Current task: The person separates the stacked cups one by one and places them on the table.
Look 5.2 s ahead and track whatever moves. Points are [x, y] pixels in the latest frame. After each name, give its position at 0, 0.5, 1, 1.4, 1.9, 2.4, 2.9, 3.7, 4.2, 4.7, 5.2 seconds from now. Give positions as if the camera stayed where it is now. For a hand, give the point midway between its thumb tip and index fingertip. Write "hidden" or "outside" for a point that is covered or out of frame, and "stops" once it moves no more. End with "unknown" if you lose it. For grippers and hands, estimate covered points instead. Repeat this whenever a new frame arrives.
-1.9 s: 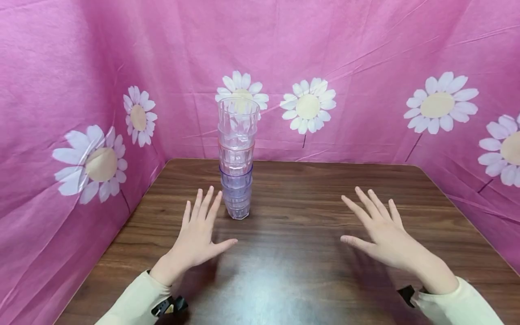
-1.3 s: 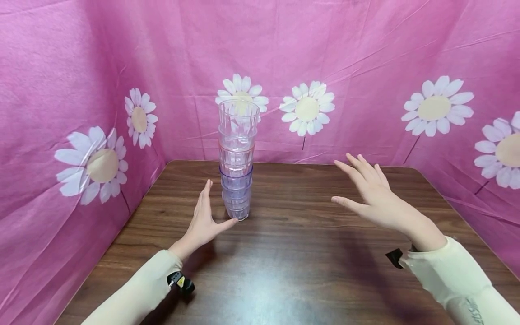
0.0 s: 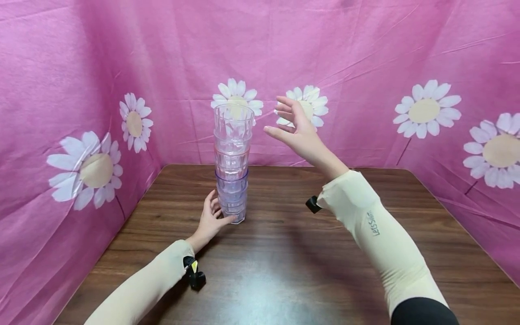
clear plastic cup: [233, 129] [233, 129] [233, 129] [233, 129] [233, 121] [242, 108] [267, 110] [307, 123] [327, 135] [349, 150] [366, 163]
right hand: [276, 111] [251, 110] [245, 112] [244, 112] [245, 103] [256, 93] [280, 94] [322, 112] [342, 124] [362, 140] [380, 152]

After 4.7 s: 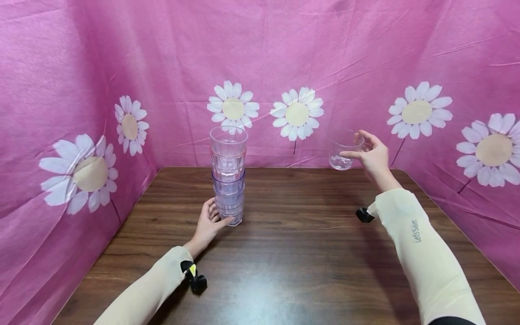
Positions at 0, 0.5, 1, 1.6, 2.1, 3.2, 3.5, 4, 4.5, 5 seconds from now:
clear plastic cup: [344, 151] [361, 163] [378, 177] [393, 189] [397, 191] stops
right hand: [357, 140] [375, 153] [394, 168] [410, 185] [415, 188] [419, 189] [426, 185] [424, 170] [405, 157] [372, 151]

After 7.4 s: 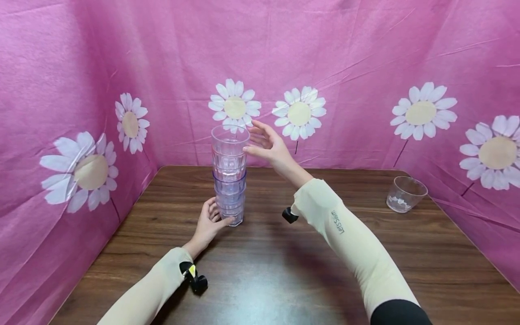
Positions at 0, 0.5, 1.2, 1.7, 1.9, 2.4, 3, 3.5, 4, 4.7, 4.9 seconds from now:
clear faceted plastic cup: [230, 150] [230, 150] [231, 150] [231, 150] [231, 148] [231, 145] [236, 131] [243, 121] [256, 122] [277, 133] [282, 139]
right hand: [253, 133] [244, 128] [239, 132] [239, 132] [238, 131] [239, 129] [247, 119] [258, 109] [271, 110] [294, 122] [297, 129]

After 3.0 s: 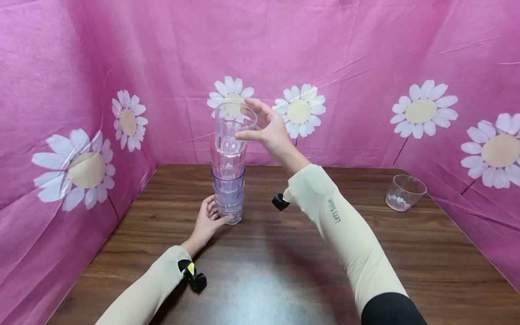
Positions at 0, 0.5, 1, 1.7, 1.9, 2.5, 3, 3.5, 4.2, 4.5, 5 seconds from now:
clear faceted plastic cup: [234, 129] [242, 119] [254, 119] [276, 131] [281, 137] [291, 153] [300, 164] [312, 175] [331, 183] [338, 185] [350, 189]
right hand: [245, 116] [256, 106] [269, 107] [292, 119] [296, 126] [306, 142] [314, 155] [325, 165] [345, 175] [351, 178] [363, 182]

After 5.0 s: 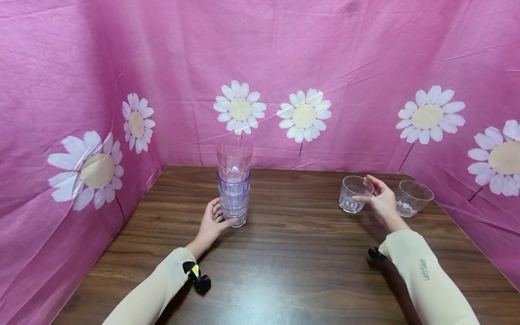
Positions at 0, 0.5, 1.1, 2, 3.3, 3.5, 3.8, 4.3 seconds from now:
clear faceted plastic cup: [355, 194] [363, 198] stops
right hand: [368, 186] [376, 190] [379, 192] [380, 190] [348, 172] [339, 173] [321, 172] [292, 171]

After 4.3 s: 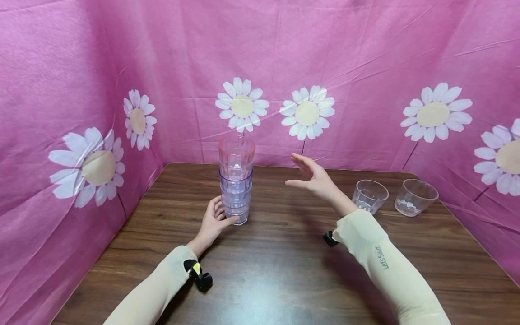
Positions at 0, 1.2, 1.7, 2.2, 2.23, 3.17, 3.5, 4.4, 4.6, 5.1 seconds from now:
pink translucent plastic cup: [236, 159] [236, 159] [236, 160] [235, 160] [235, 160] [236, 156] [239, 150] [252, 138] [261, 139] [276, 146]
right hand: [295, 169] [254, 148] [249, 148] [246, 149] [246, 149] [247, 145] [250, 140] [268, 130] [277, 131] [294, 139]

